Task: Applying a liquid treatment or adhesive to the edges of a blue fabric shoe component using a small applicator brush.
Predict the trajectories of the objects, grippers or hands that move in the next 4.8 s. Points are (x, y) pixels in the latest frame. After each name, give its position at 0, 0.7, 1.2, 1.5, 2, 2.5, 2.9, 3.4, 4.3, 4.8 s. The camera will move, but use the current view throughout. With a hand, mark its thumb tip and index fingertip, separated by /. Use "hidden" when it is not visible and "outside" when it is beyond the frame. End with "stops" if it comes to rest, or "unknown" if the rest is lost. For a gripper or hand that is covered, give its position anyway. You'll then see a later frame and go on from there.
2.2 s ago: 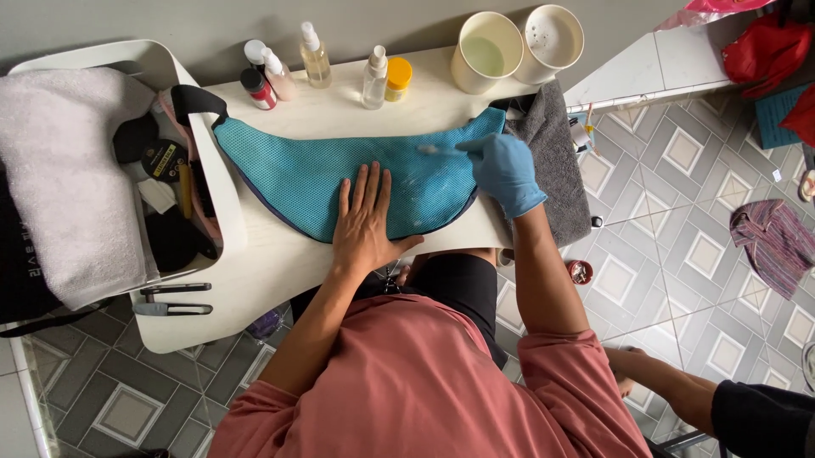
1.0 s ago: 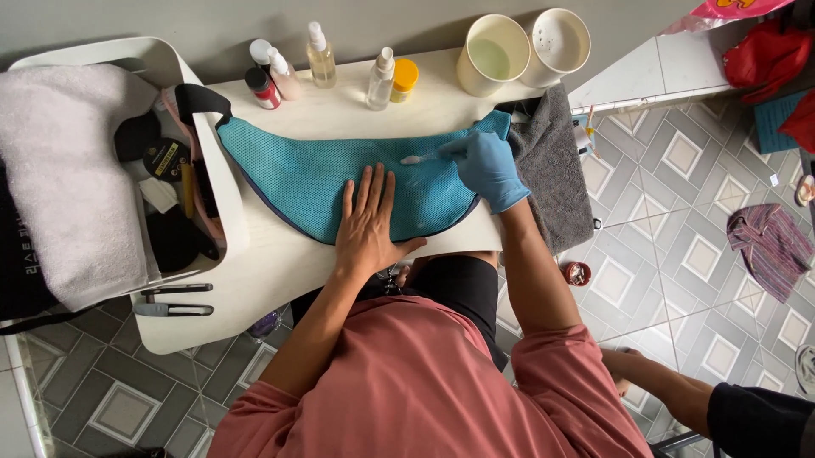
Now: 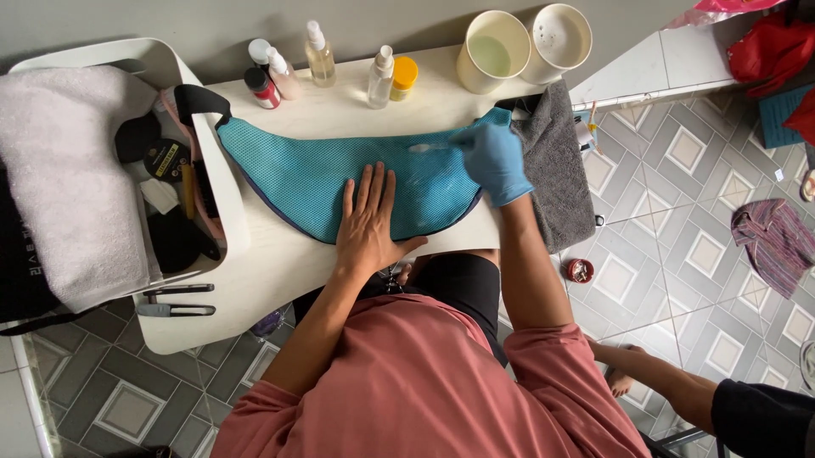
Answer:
small white toothbrush: (442, 146) (448, 138) (458, 141) (467, 144) (474, 143) (459, 171) (514, 155) (523, 169) (502, 172) (464, 194)
right hand: (462, 147)/(449, 139) (465, 141)/(455, 133) (476, 145)/(461, 137) (482, 147)/(469, 138) (496, 151)/(480, 141) (495, 175)/(480, 160) (528, 174)/(517, 159) (527, 169)/(528, 165) (502, 167)/(509, 169) (477, 185)/(485, 181)

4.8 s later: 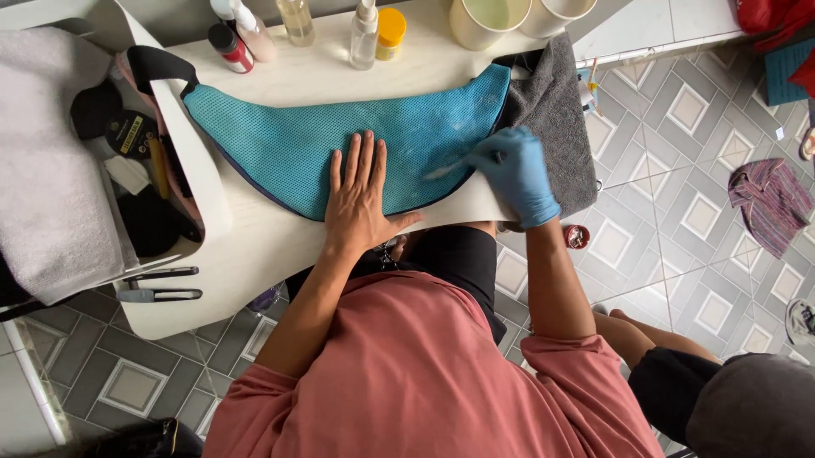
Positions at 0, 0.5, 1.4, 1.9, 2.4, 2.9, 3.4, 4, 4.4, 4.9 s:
small white toothbrush: (460, 164) (490, 143) (462, 158) (458, 157) (470, 148) (478, 161) (468, 179) (465, 184) (439, 200) (455, 196)
right hand: (473, 153)/(482, 150) (496, 141)/(507, 138) (477, 148)/(484, 143) (465, 151)/(476, 147) (469, 149)/(477, 146) (479, 160)/(487, 158) (477, 175)/(485, 171) (469, 185)/(478, 182) (456, 196)/(466, 191) (462, 199)/(471, 197)

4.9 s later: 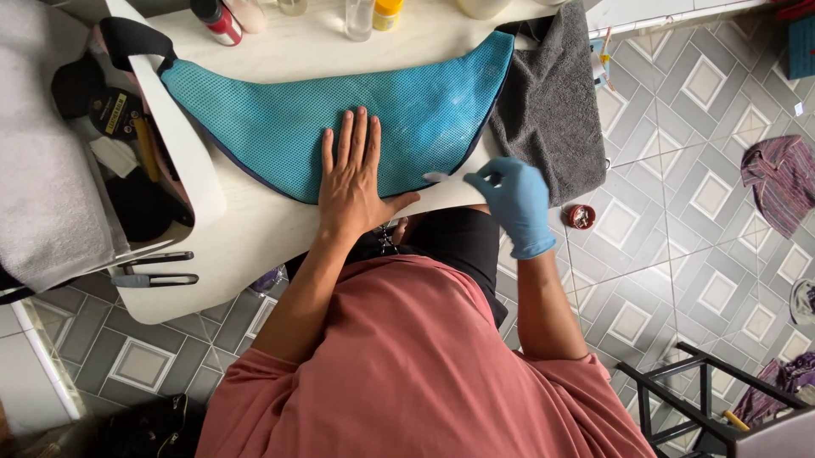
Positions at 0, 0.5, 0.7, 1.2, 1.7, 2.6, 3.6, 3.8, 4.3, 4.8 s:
small white toothbrush: (457, 178) (472, 177) (448, 194) (432, 197) (436, 193) (466, 170) (445, 184) (483, 154) (449, 174) (443, 178)
left hand: (425, 202)/(376, 118) (424, 200)/(377, 119) (425, 200)/(376, 119) (425, 201)/(376, 119) (426, 204)/(376, 120) (386, 174)/(372, 117) stops
right hand: (464, 181)/(473, 178) (473, 191)/(477, 183) (462, 210)/(457, 183) (449, 214)/(442, 193) (452, 209)/(444, 186) (479, 196)/(474, 163) (456, 202)/(447, 183) (479, 185)/(472, 165) (464, 193)/(457, 177) (464, 192)/(452, 169)

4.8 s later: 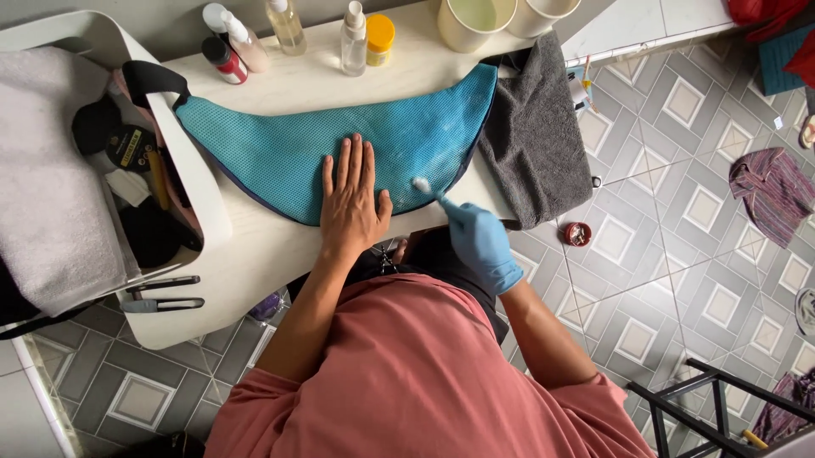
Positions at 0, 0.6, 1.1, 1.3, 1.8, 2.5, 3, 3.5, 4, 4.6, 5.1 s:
small white toothbrush: (438, 197) (479, 166) (480, 151) (503, 112) (501, 108) (487, 95) (495, 92) (414, 142) (454, 138) (463, 115) (459, 114)
right hand: (458, 210)/(446, 189) (495, 182)/(478, 161) (494, 163)/(482, 145) (504, 134)/(493, 115) (505, 127)/(491, 108) (490, 121)/(480, 97) (489, 118)/(480, 97) (433, 152)/(421, 135) (458, 157)/(446, 142) (454, 140)/(450, 125) (463, 125)/(453, 114)

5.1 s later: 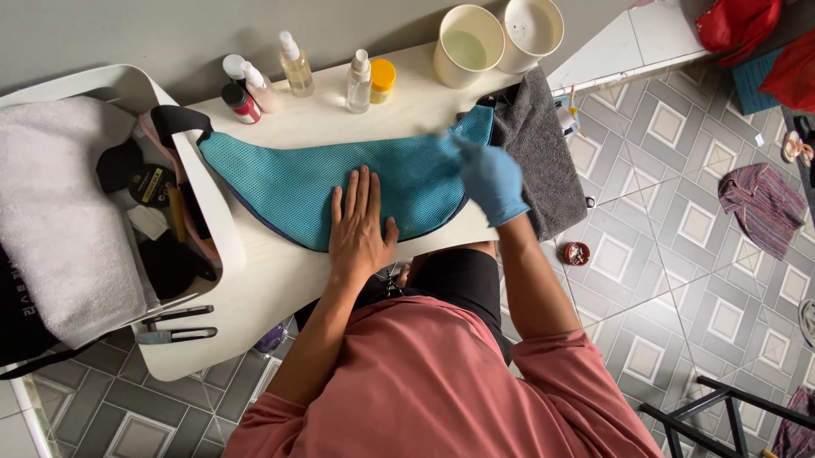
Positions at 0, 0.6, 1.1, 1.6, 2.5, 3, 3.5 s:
small white toothbrush: (458, 144) (462, 155) (442, 173) (452, 174) (450, 189) (517, 134) (492, 146)
right hand: (462, 154)/(453, 144) (476, 161)/(463, 146) (465, 176)/(450, 159) (453, 193)/(441, 175) (462, 207)/(449, 185) (512, 154)/(503, 141) (503, 155)/(495, 140)

